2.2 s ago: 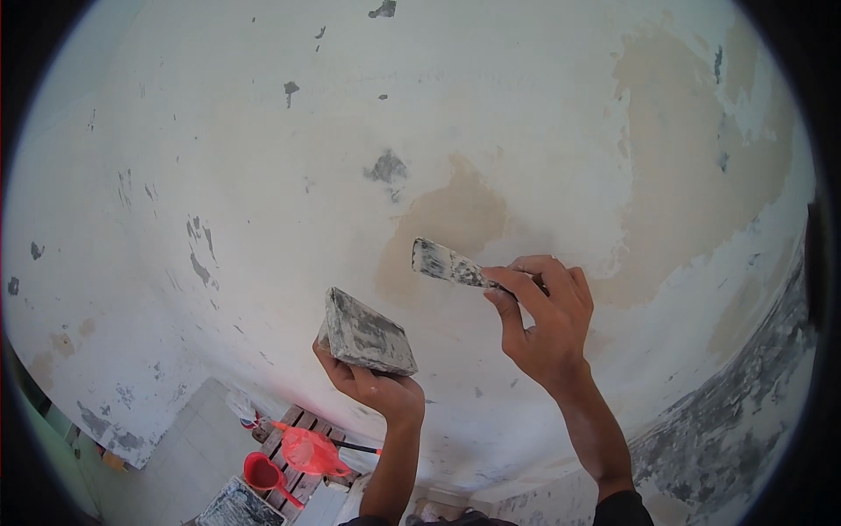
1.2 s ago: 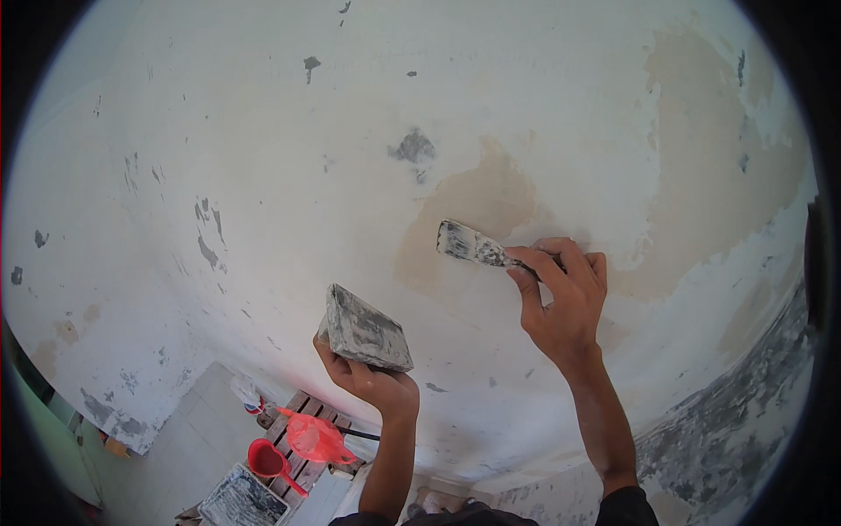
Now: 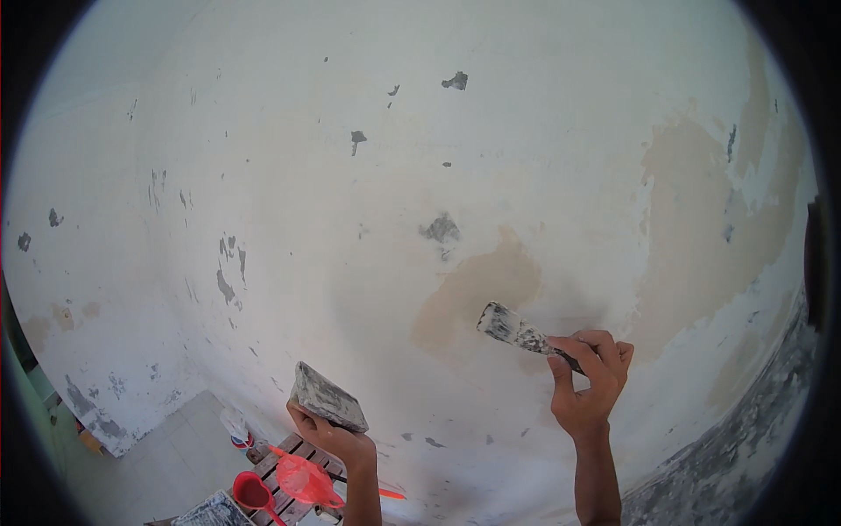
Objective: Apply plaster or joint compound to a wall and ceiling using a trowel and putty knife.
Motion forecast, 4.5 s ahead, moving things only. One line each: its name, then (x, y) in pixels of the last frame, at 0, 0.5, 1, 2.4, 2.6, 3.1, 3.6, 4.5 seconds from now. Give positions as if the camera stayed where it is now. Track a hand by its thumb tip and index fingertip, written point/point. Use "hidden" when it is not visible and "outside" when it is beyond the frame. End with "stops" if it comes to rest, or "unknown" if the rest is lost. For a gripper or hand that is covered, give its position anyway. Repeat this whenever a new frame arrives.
rectangular plastering trowel: (328, 398) (360, 402) (383, 399) (559, 320) (561, 391) (493, 446) (479, 453) (481, 461)
black-handled putty knife: (528, 338) (494, 338) (519, 338) (644, 410) (655, 413) (553, 449) (536, 461) (546, 468)
left hand: (313, 402)/(314, 395) (339, 407)/(338, 397) (361, 405)/(359, 395) (553, 332)/(552, 317) (541, 394)/(539, 372) (467, 448)/(488, 423) (452, 452)/(474, 428) (446, 466)/(469, 439)
right hand: (548, 355)/(549, 346) (523, 355)/(524, 343) (554, 356)/(556, 343) (661, 424)/(660, 417) (669, 423)/(659, 418) (579, 447)/(553, 451) (562, 461)/(548, 467) (559, 488)/(564, 472)

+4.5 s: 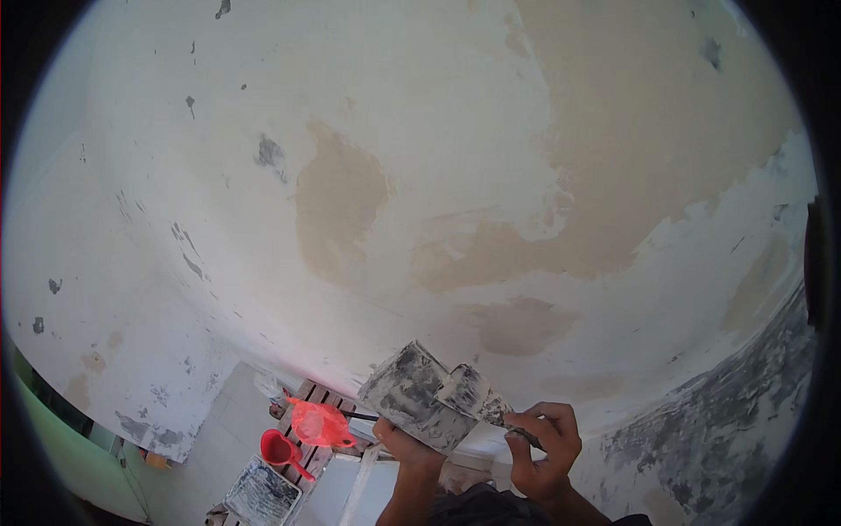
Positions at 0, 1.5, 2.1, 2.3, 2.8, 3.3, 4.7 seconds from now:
rectangular plastering trowel: (418, 397) (403, 385) (421, 382) (433, 375) (437, 362) (449, 366) hidden
black-handled putty knife: (493, 410) (490, 399) (659, 329) (723, 296) (746, 126) (736, 142) (768, 326)
left hand: (378, 404)/(401, 371) (372, 370)/(397, 349) (389, 361)/(418, 341) (400, 357)/(430, 338) (405, 352)/(430, 336) (407, 356)/(434, 336) unknown
right hand: (512, 436)/(513, 419) (506, 427)/(510, 409) (662, 363)/(687, 340) (732, 320)/(743, 299) (786, 161)/(771, 169) (778, 182)/(764, 191) (784, 341)/(763, 333)

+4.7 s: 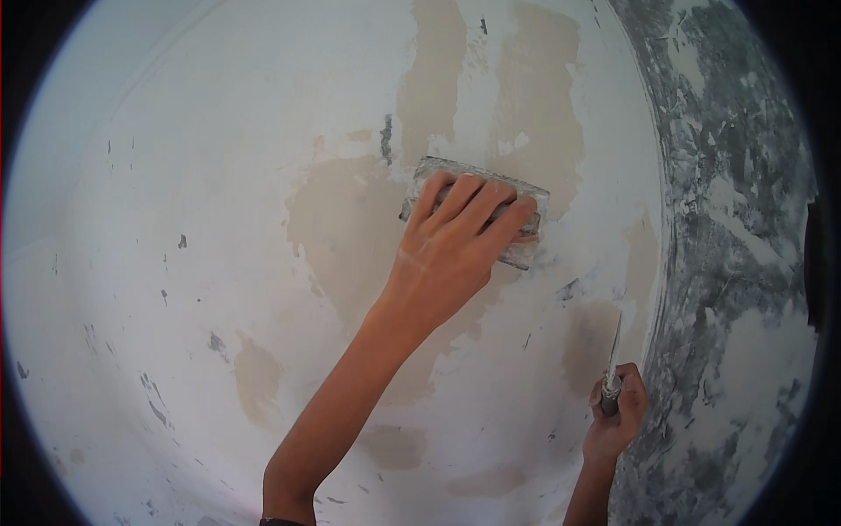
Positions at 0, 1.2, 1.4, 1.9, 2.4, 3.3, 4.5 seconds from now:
rectangular plastering trowel: (476, 210) (462, 245) (541, 311) (504, 296) (427, 247) (392, 445) (371, 458)
black-handled putty knife: (611, 375) (619, 402) (630, 408) (627, 407) (617, 405) (452, 454) (439, 477)
left hand: (499, 234)/(518, 217) (478, 245)/(454, 232) (535, 307)/(518, 285) (504, 310)/(494, 288) (440, 254)/(422, 235) (366, 443)/(384, 425) (347, 465)/(339, 450)
right hand: (638, 374)/(613, 381) (644, 395)/(623, 402) (652, 402)/(634, 397) (644, 407)/(634, 384) (637, 402)/(620, 393) (478, 455)/(464, 449) (450, 496)/(460, 485)

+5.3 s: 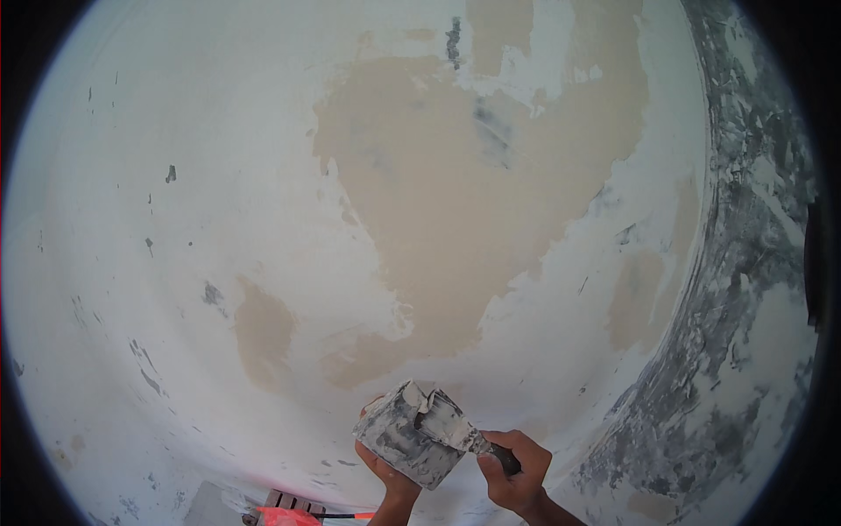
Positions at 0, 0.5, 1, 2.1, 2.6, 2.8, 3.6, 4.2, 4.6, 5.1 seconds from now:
rectangular plastering trowel: (411, 435) (424, 443) (413, 446) (440, 320) (464, 240) (476, 323) (460, 331) (403, 307) (390, 393) (373, 411)
black-handled putty knife: (467, 435) (470, 441) (560, 299) (649, 202) (667, 223) (664, 237) (664, 272) (636, 289) (512, 364) (500, 387)
left hand: (363, 443)/(357, 420) (412, 437)/(406, 414) (396, 435)/(397, 420) (421, 329)/(412, 301) (495, 250)/(507, 228) (500, 329)/(507, 315) (491, 338)/(499, 320) (422, 318)/(431, 300) (351, 382)/(384, 359) (350, 402)/(375, 383)
right hand: (479, 453)/(487, 436) (486, 458)/(488, 442) (574, 326)/(593, 299) (683, 187)/(664, 212) (705, 213)/(682, 228) (702, 225)/(679, 239) (703, 259)/(679, 264) (674, 271)/(651, 281) (559, 326)/(538, 335) (524, 371)/(512, 379)

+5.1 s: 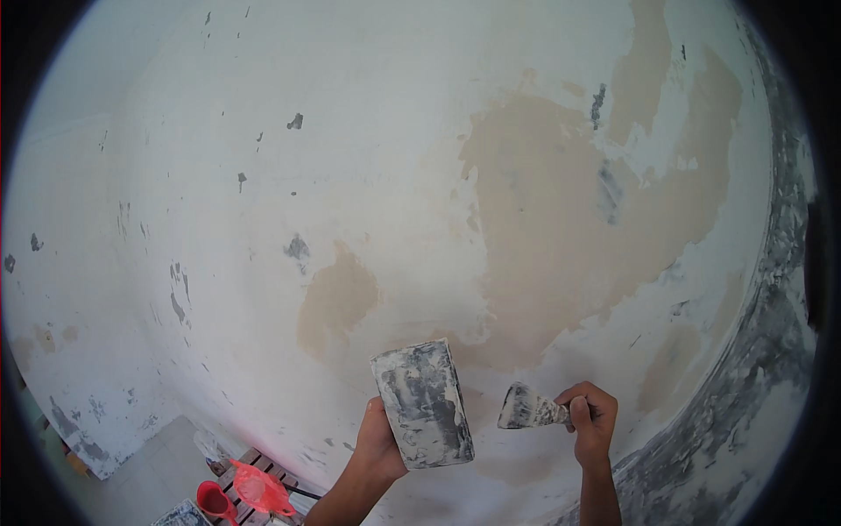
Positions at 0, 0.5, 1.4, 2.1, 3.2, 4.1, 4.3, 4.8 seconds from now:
rectangular plastering trowel: (423, 404) (412, 403) (416, 424) (422, 427) (403, 430) (387, 431) (391, 435) (396, 430)
black-handled putty knife: (544, 412) (497, 429) (584, 232) (596, 227) (581, 241) (617, 259) (606, 243) (651, 214)
left hand: (403, 390)/(436, 378) (376, 397)/(404, 377) (390, 407)/(403, 394) (397, 411)/(414, 393) (368, 412)/(394, 394) (350, 411)/(380, 395) (346, 415)/(375, 399) (357, 410)/(385, 391)
right hand: (571, 402)/(554, 408) (512, 451)/(511, 446) (620, 217)/(621, 237) (633, 213)/(637, 233) (626, 229)/(627, 244) (660, 254)/(659, 266) (645, 240)/(648, 253) (689, 215)/(685, 225)

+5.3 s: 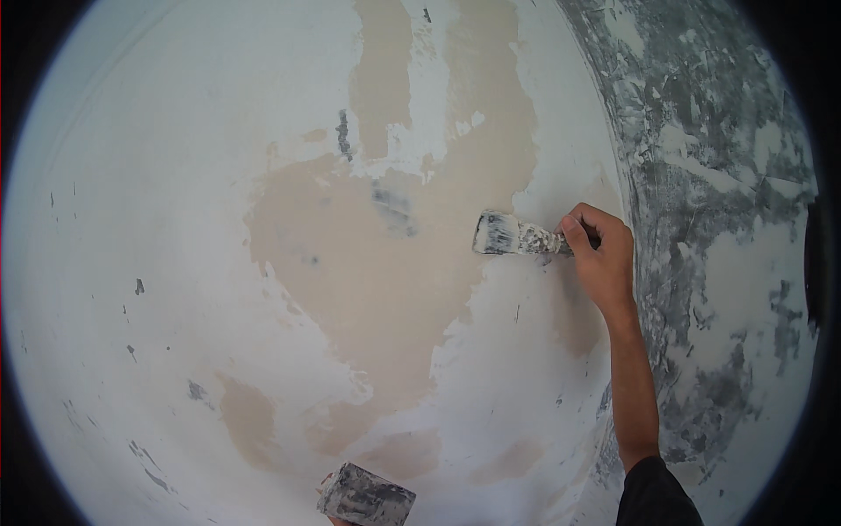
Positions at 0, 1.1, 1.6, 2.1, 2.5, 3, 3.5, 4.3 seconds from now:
rectangular plastering trowel: (367, 497) (392, 499) (378, 499) (371, 510) (396, 507) (385, 524) (403, 522) (393, 516)
black-handled putty knife: (532, 238) (550, 266) (527, 256) (534, 274) (474, 475) (464, 486) (425, 468) (500, 426)
left hand: (326, 500)/(337, 474) (352, 500)/(370, 477) (337, 501)/(354, 478) (333, 506)/(349, 483) (369, 510)/(382, 486) outside/(376, 504) (380, 520)/(396, 502) (373, 513)/(390, 495)
right hand: (568, 220)/(569, 234) (586, 254)/(583, 269) (568, 243)/(561, 258) (568, 259)/(564, 275) (489, 453)/(479, 462) (472, 464)/(470, 484) (446, 458)/(433, 457) (521, 396)/(496, 424)

